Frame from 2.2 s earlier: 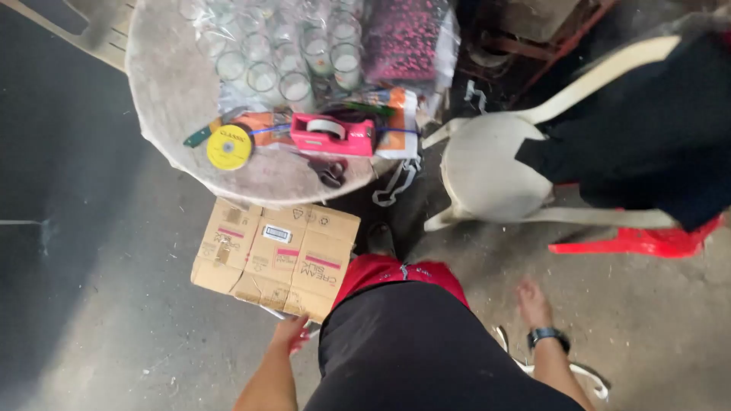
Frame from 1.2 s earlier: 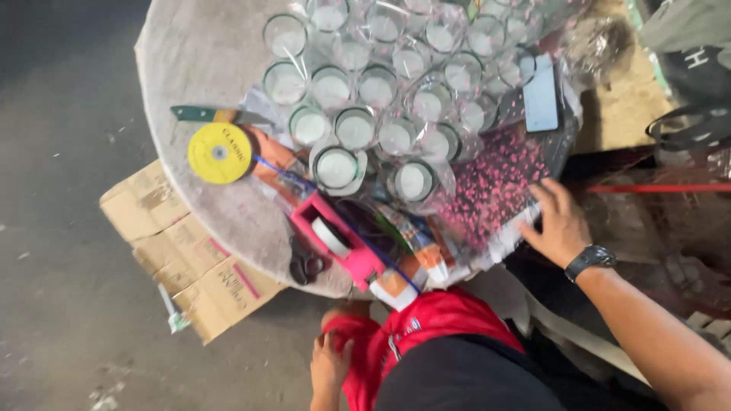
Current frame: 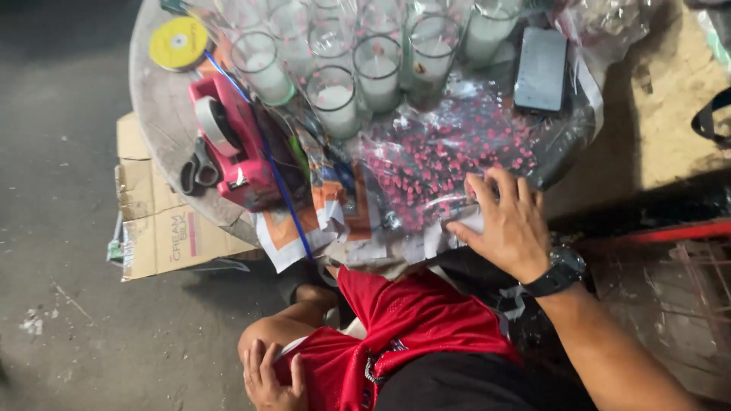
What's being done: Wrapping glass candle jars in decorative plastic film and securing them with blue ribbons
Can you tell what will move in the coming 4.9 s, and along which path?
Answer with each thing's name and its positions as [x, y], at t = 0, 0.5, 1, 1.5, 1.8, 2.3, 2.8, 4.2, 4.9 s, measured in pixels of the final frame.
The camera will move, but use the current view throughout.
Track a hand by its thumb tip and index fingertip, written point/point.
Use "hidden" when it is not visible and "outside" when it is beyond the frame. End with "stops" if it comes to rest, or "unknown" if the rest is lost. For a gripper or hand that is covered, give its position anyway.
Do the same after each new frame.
pink-dotted clear plastic film sheets: [448, 158] [448, 158] [448, 158] [433, 151] [420, 143] [416, 147] [411, 135] [435, 138] [422, 128]
left hand: [294, 354]/[274, 345] [281, 349]/[262, 338] [276, 245]/[265, 234] [452, 199]/[436, 133] [470, 223]/[433, 143] [405, 150]/[406, 152] [460, 199]/[428, 153] [436, 181]/[429, 153] [424, 178]/[422, 165]
right hand: [451, 226]/[472, 179] [447, 226]/[462, 177] [497, 156]/[521, 133] [488, 142]/[509, 131] [455, 137]/[473, 106] [498, 147]/[502, 127] [440, 154]/[450, 144] [461, 191]/[488, 157] [467, 160]/[461, 158]

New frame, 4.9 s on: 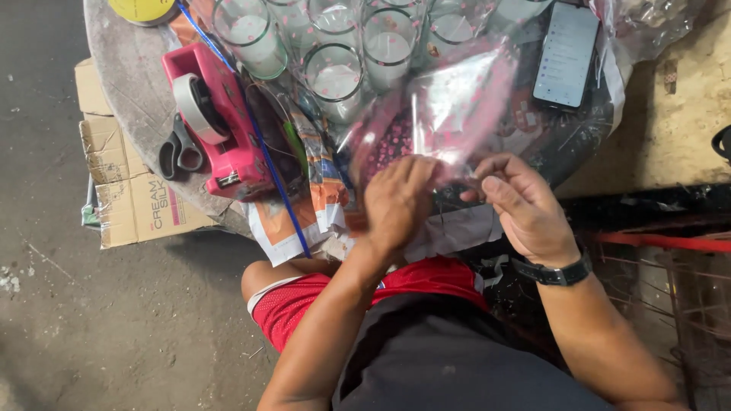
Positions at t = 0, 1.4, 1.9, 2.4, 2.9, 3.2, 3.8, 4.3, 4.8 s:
pink-dotted clear plastic film sheets: [434, 123] [480, 107] [498, 181] [444, 181] [451, 169] [455, 167] [454, 159] [436, 157] [432, 157]
left hand: [434, 181]/[433, 167] [400, 153]/[419, 148] [422, 184]/[432, 172] [406, 211]/[407, 177] [413, 221]/[412, 221] [413, 199]/[391, 171] [457, 211]/[462, 207] [454, 201]/[449, 194] [438, 216]/[431, 216]
right hand: [487, 179]/[479, 173] [562, 191]/[645, 46] [564, 168]/[580, 93] [508, 224]/[502, 217] [496, 216]/[499, 215] [500, 205]/[498, 178] [508, 191]/[518, 157] [475, 214]/[473, 187] [467, 216]/[461, 205]

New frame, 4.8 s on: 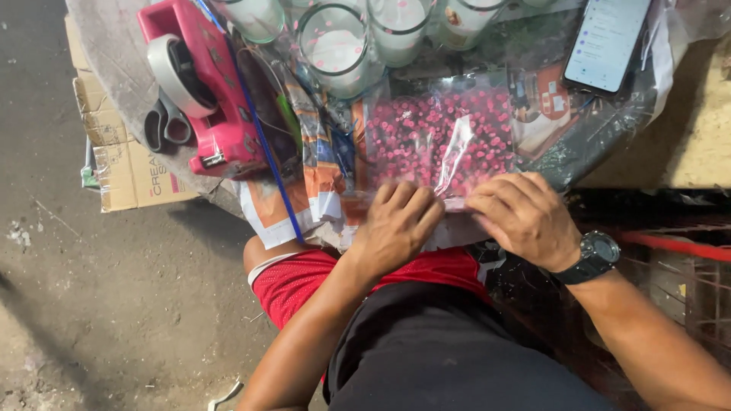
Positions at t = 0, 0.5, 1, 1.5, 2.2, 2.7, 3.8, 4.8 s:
pink-dotted clear plastic film sheets: [440, 143] [442, 138] [442, 137] [436, 130] [467, 156] [421, 235] [372, 312] [476, 220]
left hand: [440, 212]/[433, 210] [448, 188]/[436, 183] [442, 174]/[433, 160] [441, 152]/[429, 145] [442, 197]/[434, 194] [367, 287]/[369, 254] [290, 332]/[275, 307] [369, 246]/[375, 243]
right hand: [473, 212]/[467, 201] [476, 181]/[471, 161] [461, 169]/[459, 160] [467, 156]/[465, 145] [468, 178]/[458, 162] [435, 213]/[434, 208] [370, 297]/[377, 305] [444, 235]/[456, 223]

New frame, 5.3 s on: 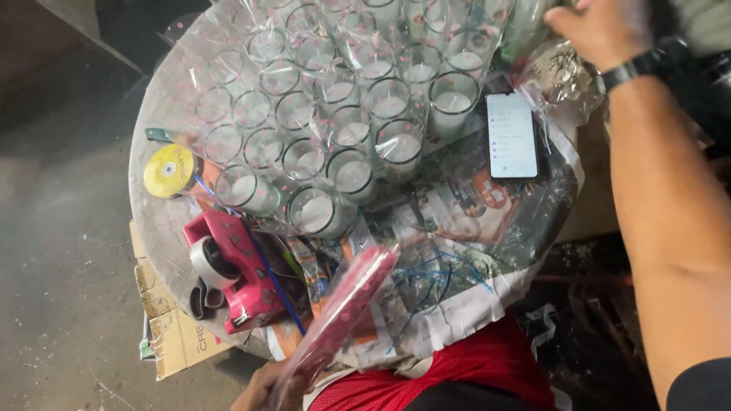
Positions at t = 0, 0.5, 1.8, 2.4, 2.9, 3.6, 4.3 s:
pink-dotted clear plastic film sheets: [337, 320] [360, 291] [343, 278] [339, 276] [341, 275] [351, 276] [362, 269]
left hand: [293, 380]/[298, 361] [328, 352]/[330, 351] [316, 335]/[321, 330] [314, 332]/[317, 327] [314, 331]/[320, 324] [323, 329]/[331, 328] [332, 327]/[336, 320]
right hand: [535, 16]/[568, 12] [531, 22]/[543, 12] [524, 28]/[556, 18] [532, 30]/[566, 10] [525, 29]/[565, 17] [538, 19]/[572, 5] [543, 8]/outside

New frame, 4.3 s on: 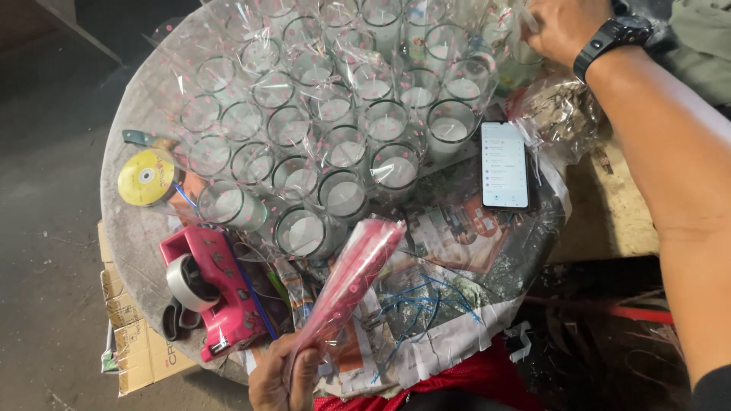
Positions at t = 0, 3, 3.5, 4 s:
pink-dotted clear plastic film sheets: [346, 288] [514, 9] [510, 71] [510, 71]
right hand: [534, 35]/[542, 23] [535, 10]/[556, 1] [556, 0]/outside [582, 282]/[582, 259]

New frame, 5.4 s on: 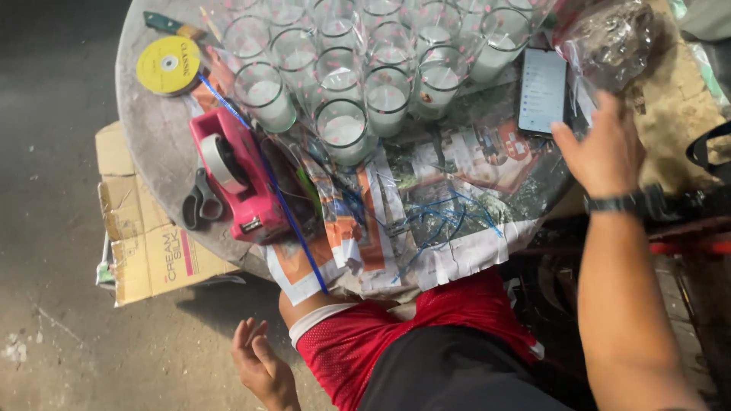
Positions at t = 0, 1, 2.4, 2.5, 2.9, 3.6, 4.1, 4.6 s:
black smartphone: [543, 91] [551, 142] [564, 57] [564, 66] stops
left hand: [254, 337]/[243, 322] [262, 352]/[251, 345] [292, 340]/[274, 333] [290, 339]/[272, 331] [298, 342]/[281, 309] outside outside [322, 264]/[319, 244]
right hand: [553, 126]/[600, 97] [534, 156]/[581, 122] [601, 58]/[661, 53] [640, 74]/[668, 70] [610, 205]/[585, 236] outside [425, 331]/[402, 308] [475, 309]/[470, 280]

